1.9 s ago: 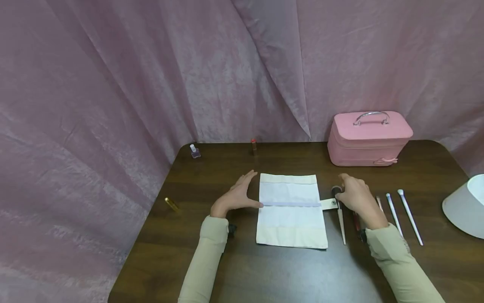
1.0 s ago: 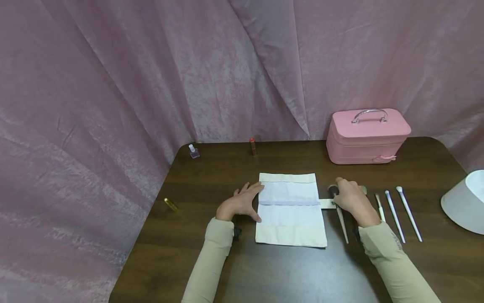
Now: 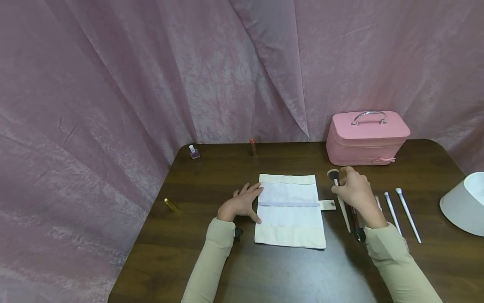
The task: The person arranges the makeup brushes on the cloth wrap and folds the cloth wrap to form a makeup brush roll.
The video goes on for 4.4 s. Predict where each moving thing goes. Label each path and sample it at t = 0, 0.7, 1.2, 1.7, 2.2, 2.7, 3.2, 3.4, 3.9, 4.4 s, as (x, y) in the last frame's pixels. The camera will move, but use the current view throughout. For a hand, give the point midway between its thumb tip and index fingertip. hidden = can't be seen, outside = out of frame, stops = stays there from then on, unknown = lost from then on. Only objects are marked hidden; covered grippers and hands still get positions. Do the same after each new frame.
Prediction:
beige-handled makeup brush with dark bristles: (341, 201) (322, 183) (302, 181) (289, 180) (281, 180) (280, 183) (276, 188) (273, 191) (270, 196) (270, 200)
right hand: (334, 179) (322, 169) (302, 168) (291, 167) (285, 169) (283, 174) (279, 177) (277, 178) (271, 183) (268, 190)

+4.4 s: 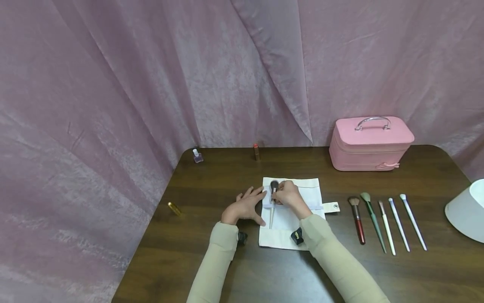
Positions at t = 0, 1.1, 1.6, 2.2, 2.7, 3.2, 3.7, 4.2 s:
right hand: (272, 194) (272, 195) (272, 197) (281, 186) (298, 184) (318, 187) (333, 191) (347, 199)

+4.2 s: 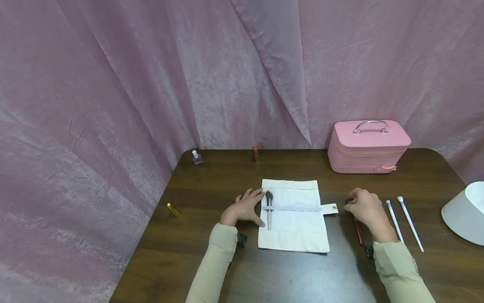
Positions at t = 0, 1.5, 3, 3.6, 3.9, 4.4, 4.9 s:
red-handled makeup brush: (356, 222) (348, 208) (300, 180) (290, 185) (290, 186) (289, 189) (283, 201)
right hand: (345, 201) (340, 195) (299, 173) (290, 179) (290, 179) (289, 183) (283, 192)

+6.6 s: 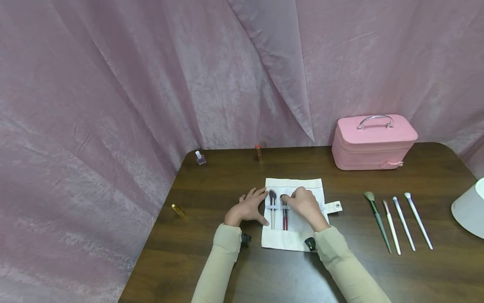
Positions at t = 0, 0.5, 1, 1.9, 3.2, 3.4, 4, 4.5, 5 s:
green makeup brush: hidden hidden hidden hidden (375, 223) (375, 222) (356, 204) (346, 193) (334, 179)
right hand: (284, 202) (285, 191) (309, 192) (355, 194) (368, 209) (366, 208) (350, 189) (348, 176) (337, 169)

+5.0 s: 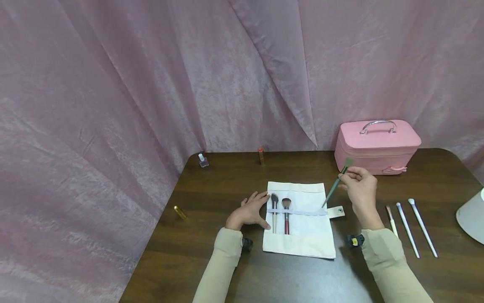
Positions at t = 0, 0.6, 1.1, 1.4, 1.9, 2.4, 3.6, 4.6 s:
green makeup brush: (337, 183) (317, 181) (308, 187) (303, 192) (299, 201) (298, 206) (298, 216) (299, 219)
right hand: (339, 173) (321, 172) (310, 177) (304, 180) (297, 188) (295, 195) (297, 203) (297, 204)

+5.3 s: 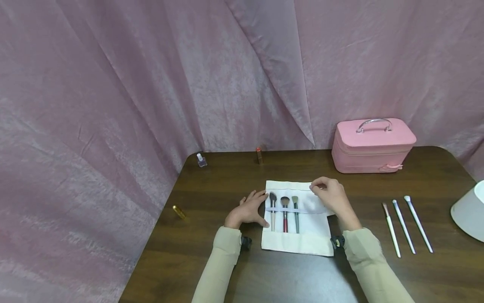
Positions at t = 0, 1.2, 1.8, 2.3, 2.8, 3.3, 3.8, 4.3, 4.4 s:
slim cream makeup brush: (392, 230) (392, 230) (394, 232) (392, 231) (388, 221) (378, 204) (366, 191) (350, 183) (345, 180)
right hand: (309, 186) (365, 199) (382, 207) (382, 211) (378, 202) (371, 187) (366, 176) (350, 170) (345, 168)

